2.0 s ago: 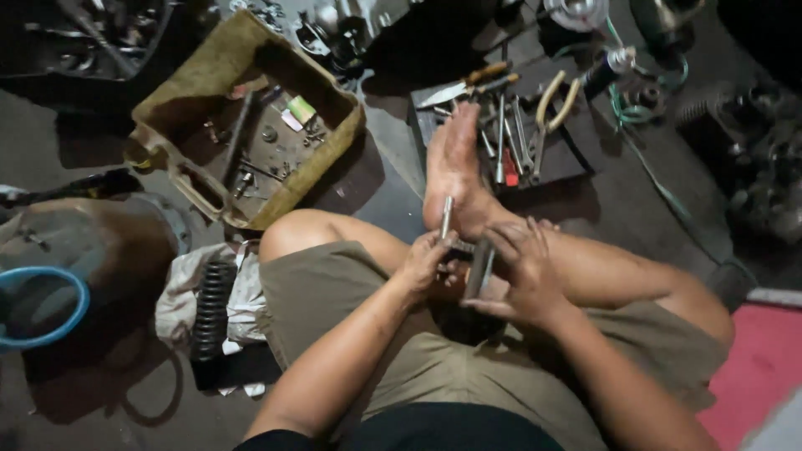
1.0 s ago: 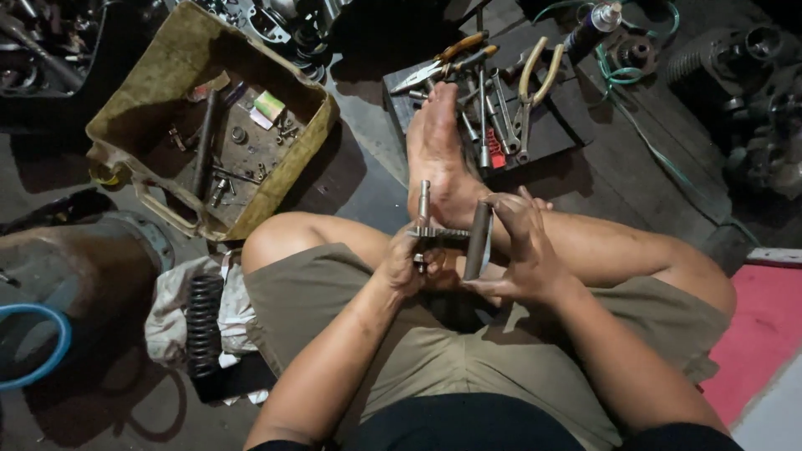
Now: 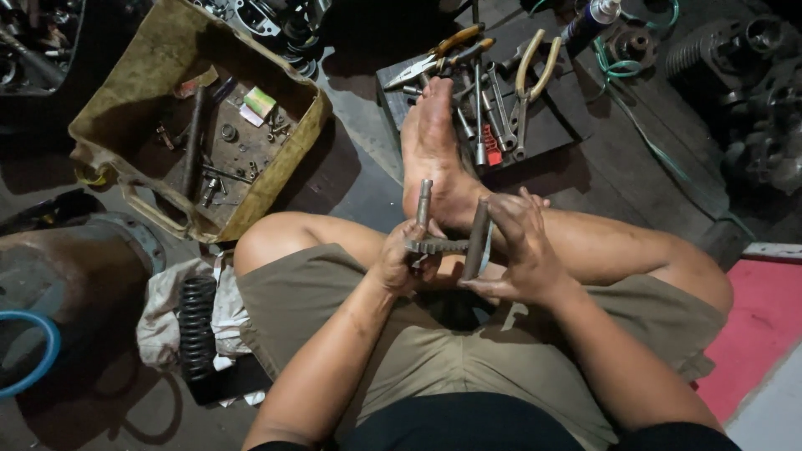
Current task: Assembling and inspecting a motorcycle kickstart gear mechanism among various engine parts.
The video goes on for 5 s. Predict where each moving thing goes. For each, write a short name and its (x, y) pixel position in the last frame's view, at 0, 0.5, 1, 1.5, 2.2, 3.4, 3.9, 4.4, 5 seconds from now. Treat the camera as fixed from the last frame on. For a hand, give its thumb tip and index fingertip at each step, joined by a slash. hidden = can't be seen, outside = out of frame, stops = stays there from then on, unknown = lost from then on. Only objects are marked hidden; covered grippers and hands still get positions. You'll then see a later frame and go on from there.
kickstart shaft with toothed sector gear: (425, 241) (430, 247) (431, 243) (445, 262) (436, 251) (431, 260) (433, 267) (422, 339) (397, 335)
dark folded sandpaper strip: (477, 239) (514, 213) (471, 227) (476, 233) (488, 234) (488, 240) (492, 245) (497, 307) (488, 286)
left hand: (418, 223)/(439, 235) (430, 241)/(442, 232) (448, 232)/(442, 226) (460, 253)/(445, 254) (445, 233)/(441, 235) (440, 232)/(423, 256) (436, 246)/(438, 242) (424, 307)/(434, 317) (389, 288)/(416, 307)
right hand: (459, 283)/(486, 206) (498, 263)/(534, 176) (493, 248)/(479, 212) (462, 249)/(457, 238) (471, 240)/(472, 226) (468, 242)/(468, 236) (474, 258)/(468, 248) (474, 322)/(467, 310) (546, 273)/(545, 221)

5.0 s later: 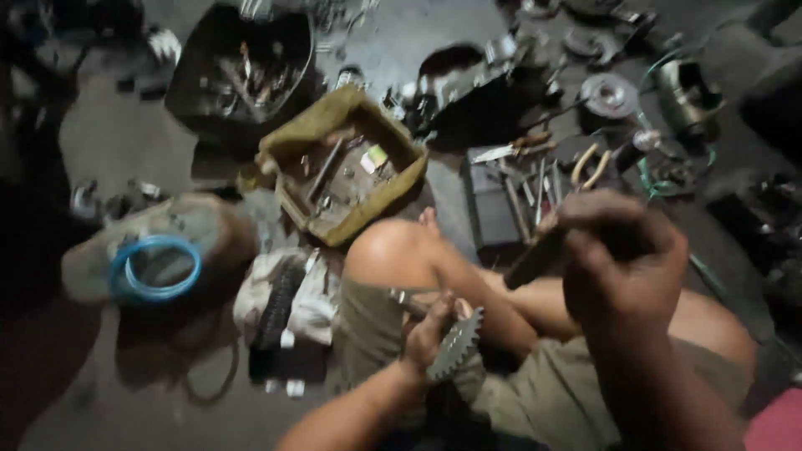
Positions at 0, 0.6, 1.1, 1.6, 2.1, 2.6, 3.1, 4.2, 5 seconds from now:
kickstart shaft with toothed sector gear: (447, 338) (519, 221) (528, 206) (522, 210) (485, 208) (509, 228) (521, 223) stops
dark folded sandpaper strip: (539, 257) (574, 226) (573, 199) (566, 203) (561, 211) (564, 205) (565, 206) (564, 213) (555, 205)
left hand: (448, 297)/(467, 318) (530, 203)/(532, 188) (538, 184)/(521, 206) (531, 190)/(517, 210) (500, 180)/(501, 196) (528, 199)/(512, 222) (535, 201)/(522, 223) (531, 204)/(526, 227) (529, 200)/(524, 224)
right hand: (577, 246)/(579, 219) (575, 233)/(585, 219) (567, 199)/(574, 200) (562, 206)/(570, 200) (557, 212)/(563, 205) (560, 206)/(567, 201) (556, 205)/(565, 198) (560, 216)/(570, 208) (548, 206)/(556, 205)

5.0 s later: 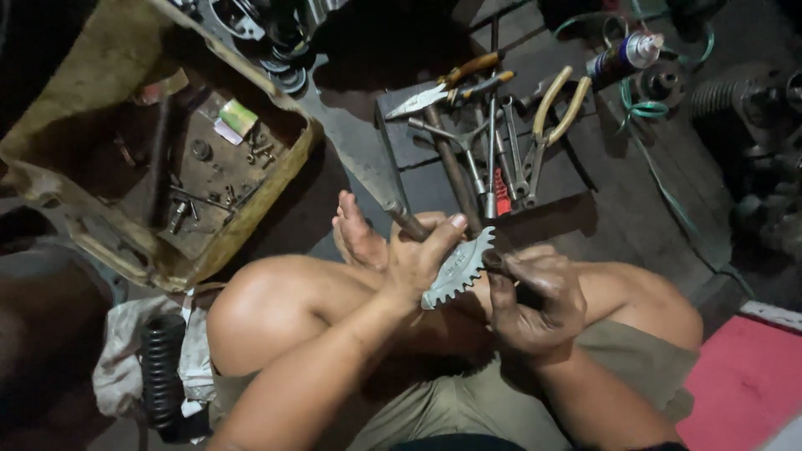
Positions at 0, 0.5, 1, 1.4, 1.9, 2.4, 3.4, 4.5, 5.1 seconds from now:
kickstart shaft with toothed sector gear: (450, 262) (426, 236) (442, 250) (402, 217) (452, 202) (455, 227) (459, 246) (411, 210) (444, 225)
dark folded sandpaper strip: (506, 268) (514, 265) (494, 257) (483, 263) (537, 221) (533, 235) (524, 263) (503, 254) (499, 249)
left hand: (468, 218)/(461, 251) (422, 192)/(417, 222) (451, 212)/(443, 242) (411, 177)/(422, 190) (440, 198)/(457, 193) (452, 197)/(451, 219) (454, 212)/(452, 243) (410, 181)/(414, 189) (437, 194)/(437, 220)
right hand: (495, 270)/(507, 264) (500, 261)/(516, 256) (481, 261)/(494, 244) (473, 263)/(481, 255) (526, 234)/(540, 212) (525, 234)/(526, 239) (508, 265)/(521, 253) (493, 250)/(496, 247) (477, 248)/(489, 243)

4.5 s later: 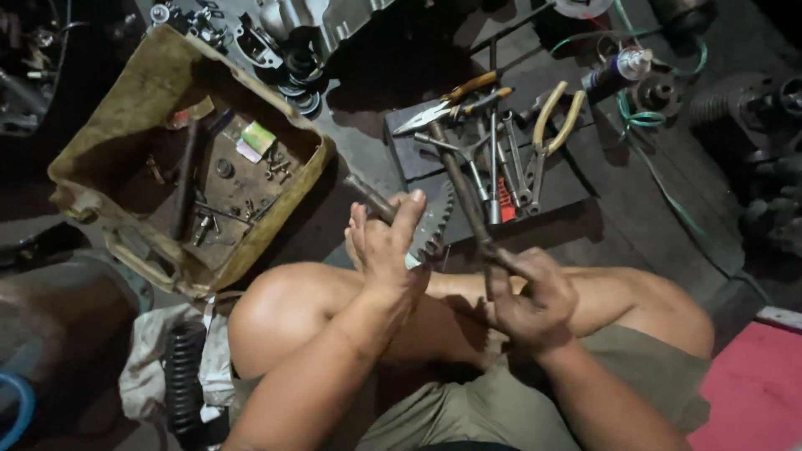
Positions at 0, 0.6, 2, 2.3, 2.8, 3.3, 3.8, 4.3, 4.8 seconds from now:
kickstart shaft with toothed sector gear: (420, 225) (450, 238) (450, 237) (454, 234) (441, 225) (455, 233) (431, 213) (425, 214) (445, 219)
dark folded sandpaper strip: (506, 262) (502, 255) (493, 268) (496, 259) (498, 262) (487, 259) (499, 269) (478, 280) (488, 279)
left hand: (418, 198)/(422, 207) (443, 209)/(444, 233) (446, 208)/(443, 237) (447, 207)/(444, 236) (440, 198)/(440, 221) (459, 211)/(456, 235) (424, 188)/(426, 200) (429, 196)/(425, 201) (438, 189)/(440, 214)
right hand: (497, 259)/(500, 256) (482, 255)/(493, 249) (479, 266)/(485, 259) (483, 261)/(487, 251) (485, 266)/(490, 254) (478, 261)/(481, 246) (483, 270)/(489, 258) (463, 274)/(465, 261) (472, 270)/(484, 268)

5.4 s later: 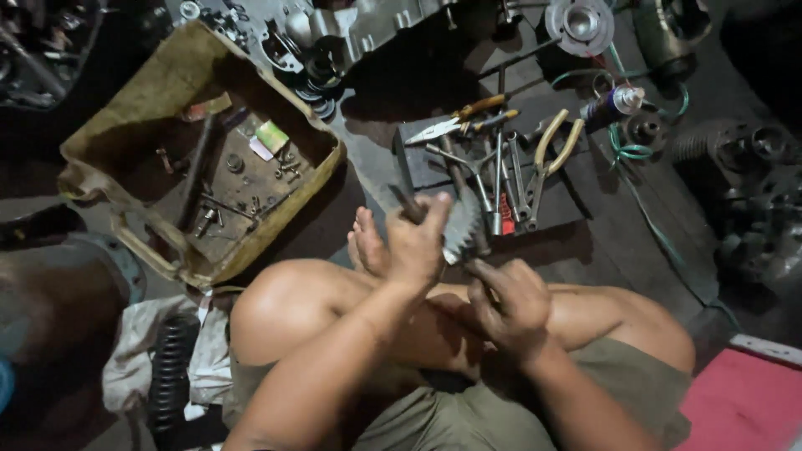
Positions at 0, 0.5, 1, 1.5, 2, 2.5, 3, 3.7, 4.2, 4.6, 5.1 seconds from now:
kickstart shaft with toothed sector gear: (451, 225) (450, 221) (463, 222) (453, 213) (461, 223) (473, 233) (481, 228) (516, 255) (486, 241) (492, 243) (493, 254)
dark folded sandpaper strip: (482, 276) (491, 281) (484, 273) (522, 268) (508, 260) (504, 276) (529, 250) (559, 231) (555, 235) (534, 240) (521, 239)
left hand: (444, 194)/(441, 221) (448, 194)/(444, 222) (461, 203)/(448, 234) (442, 188)/(431, 228) (456, 197)/(452, 225) (468, 206)/(457, 228) (469, 209)/(459, 237) (514, 250)/(513, 244) (497, 237)/(484, 255) (505, 241)/(488, 251) (503, 251)/(490, 253)
right hand: (472, 275)/(476, 264) (490, 283)/(488, 272) (481, 270)/(479, 261) (511, 262)/(510, 253) (511, 259)/(511, 252) (489, 278)/(493, 266) (514, 250)/(515, 240) (535, 232)/(530, 232) (555, 233)/(545, 228) (537, 233)/(532, 236) (521, 230)/(535, 241)

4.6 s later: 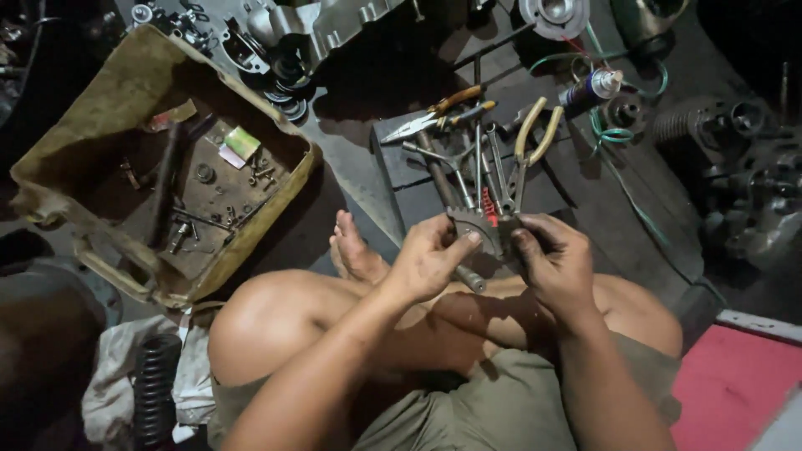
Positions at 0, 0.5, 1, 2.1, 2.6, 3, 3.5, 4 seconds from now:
kickstart shaft with toothed sector gear: (472, 244) (474, 254) (472, 258) (458, 274) (456, 271) (464, 287) (461, 279) (442, 219)
dark folded sandpaper strip: (514, 238) (501, 237) (492, 232) (490, 245) (488, 243) (479, 244) (464, 232) (503, 234)
left hand: (485, 241)/(469, 252) (484, 251)/(472, 253) (495, 250)/(467, 266) (450, 252)/(449, 271) (459, 244)/(453, 268) (469, 258)/(455, 287) (467, 254)/(450, 276) (452, 217)/(445, 232)
right hand: (517, 230)/(512, 233) (501, 229)/(515, 239) (490, 238)/(493, 230) (488, 258)/(489, 237) (489, 264)/(490, 236) (490, 264)/(478, 230) (474, 250)/(469, 224) (496, 236)/(500, 219)

